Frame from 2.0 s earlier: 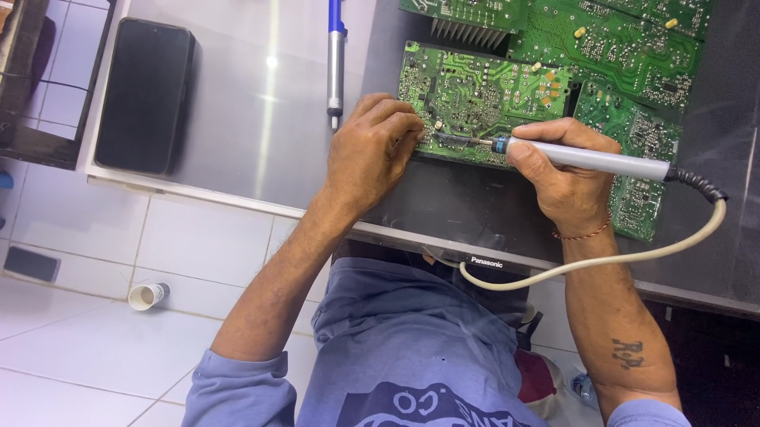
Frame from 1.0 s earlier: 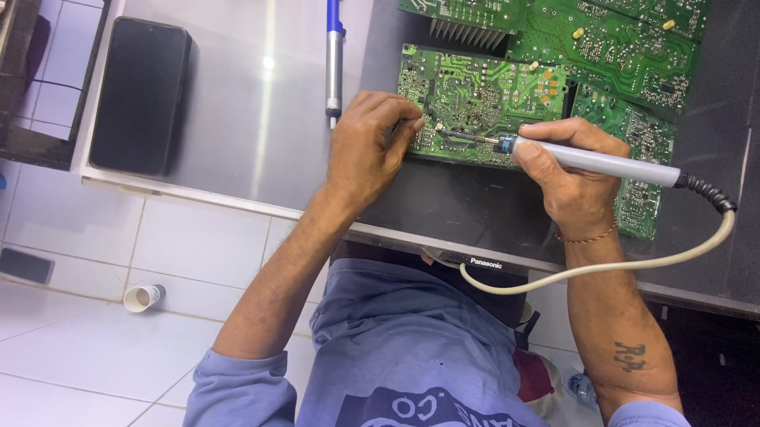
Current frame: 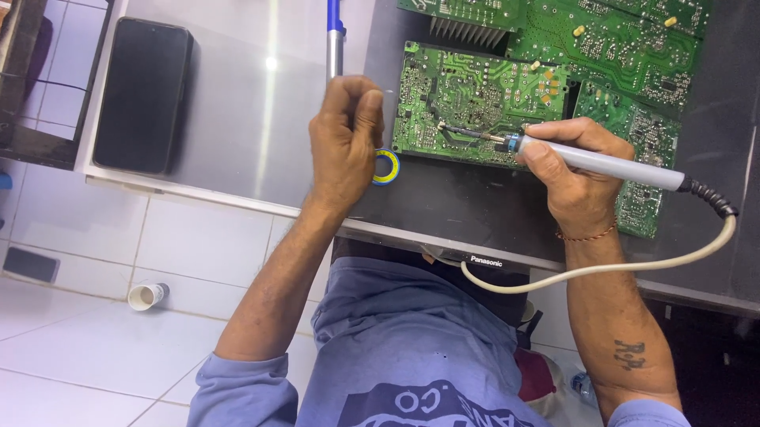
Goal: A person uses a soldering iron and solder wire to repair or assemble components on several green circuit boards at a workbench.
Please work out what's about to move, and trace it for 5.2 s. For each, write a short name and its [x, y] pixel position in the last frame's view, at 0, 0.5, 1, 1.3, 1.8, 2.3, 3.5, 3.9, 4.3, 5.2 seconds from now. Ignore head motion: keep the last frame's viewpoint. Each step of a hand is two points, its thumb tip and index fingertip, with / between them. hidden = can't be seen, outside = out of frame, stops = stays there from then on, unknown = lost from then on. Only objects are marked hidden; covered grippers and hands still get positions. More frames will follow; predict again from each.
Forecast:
grey soldering iron: [581, 160] [580, 161] [581, 163] [579, 161] [578, 161] [578, 163] [580, 174] [573, 173] stops
solder wire: [385, 91] [416, 113] [419, 101] [396, 84] [389, 85] [420, 114] [424, 127] stops
left hand: [376, 93]/[376, 102] [404, 107]/[408, 114] [407, 102]/[401, 105] [386, 86]/[378, 92] [375, 89]/[387, 87] [412, 112]/[402, 114] [416, 128]/[410, 128] [420, 128]/[415, 124] stops
right hand: [528, 141]/[529, 131] [528, 143]/[529, 133] [531, 144]/[531, 134] [527, 145]/[527, 133] [526, 144]/[528, 134] [525, 145]/[527, 135] [527, 155]/[530, 144] [519, 154]/[525, 144] stops

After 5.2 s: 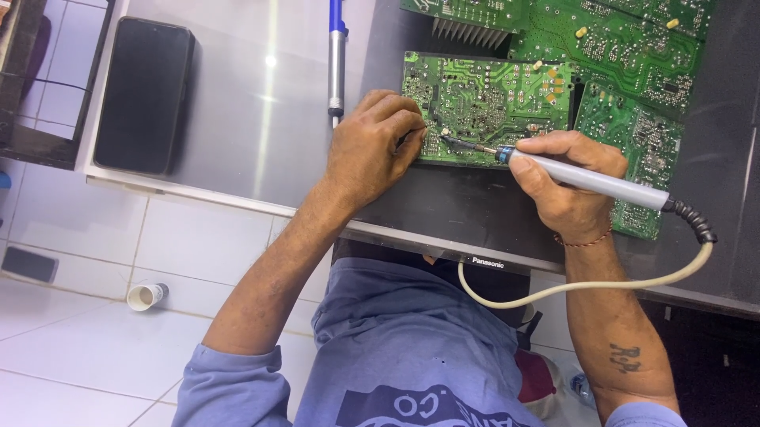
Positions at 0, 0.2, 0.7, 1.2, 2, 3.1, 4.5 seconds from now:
grey soldering iron: [570, 174] [570, 174] [571, 174] [579, 177] [582, 175] [601, 199] [593, 200]
solder wire: [430, 129] [432, 129] [432, 130] [426, 128] [414, 134] [444, 149] [450, 151]
left hand: [424, 128]/[420, 125] [424, 130]/[421, 126] [425, 129]/[422, 125] [417, 129]/[416, 129] [402, 139]/[403, 140] [438, 147]/[432, 148] [445, 145]/[441, 149]
right hand: [516, 155]/[523, 146] [519, 155]/[522, 146] [518, 156]/[524, 145] [527, 159]/[530, 147] [527, 161]/[529, 148] [547, 175]/[550, 167] [541, 177]/[544, 168]

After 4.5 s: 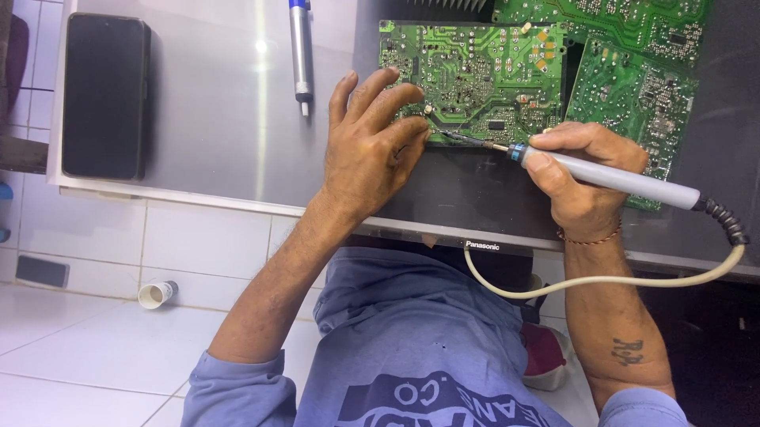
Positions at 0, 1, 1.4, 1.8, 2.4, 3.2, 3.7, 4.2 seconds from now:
grey soldering iron: [591, 173] [589, 170] [590, 171] [591, 169] [605, 175] [644, 160] [688, 50] [637, 52]
solder wire: [433, 130] [432, 129] [433, 128] [427, 117] [437, 135] [401, 98] [393, 88] [399, 91]
left hand: [427, 124]/[424, 130] [425, 125]/[424, 130] [425, 127]/[424, 130] [421, 121]/[413, 118] [430, 131]/[425, 133] [395, 102]/[391, 105] [382, 94]/[385, 94] [384, 95]/[390, 98]
right hand: [533, 152]/[536, 142] [531, 150]/[533, 140] [530, 149]/[533, 140] [536, 149]/[537, 139] [552, 156]/[552, 141] [582, 134]/[588, 120] [641, 41]/[644, 25] [571, 48]/[566, 34]

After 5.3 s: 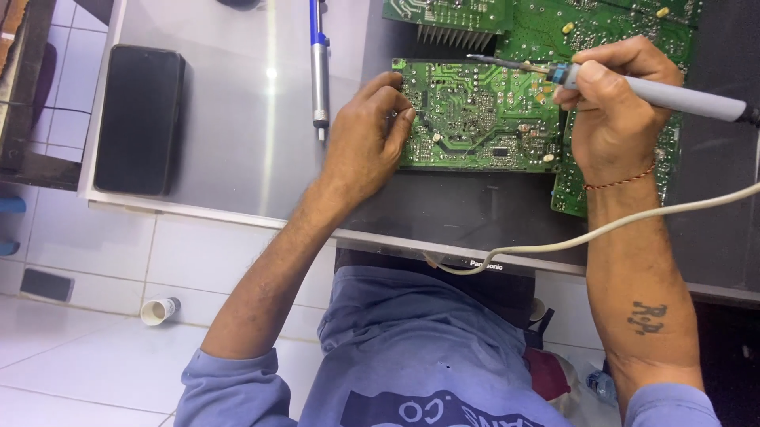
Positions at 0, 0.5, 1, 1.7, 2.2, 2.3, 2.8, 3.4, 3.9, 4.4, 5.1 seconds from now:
grey soldering iron: [635, 89] [620, 111] [605, 117] [597, 118] [596, 121] [591, 121] [586, 119] stops
solder wire: [417, 109] [427, 86] [440, 99] [435, 98] [434, 104] stops
left hand: [410, 110]/[407, 116] [415, 86]/[414, 91] [433, 101]/[428, 95] [428, 99]/[424, 94] [424, 109]/[421, 107] stops
right hand: [585, 68]/[579, 61] [570, 90]/[566, 87] [551, 102]/[548, 98] [543, 107]/[540, 100] [543, 104]/[539, 99] [537, 107]/[534, 101] [528, 107]/[528, 98] stops

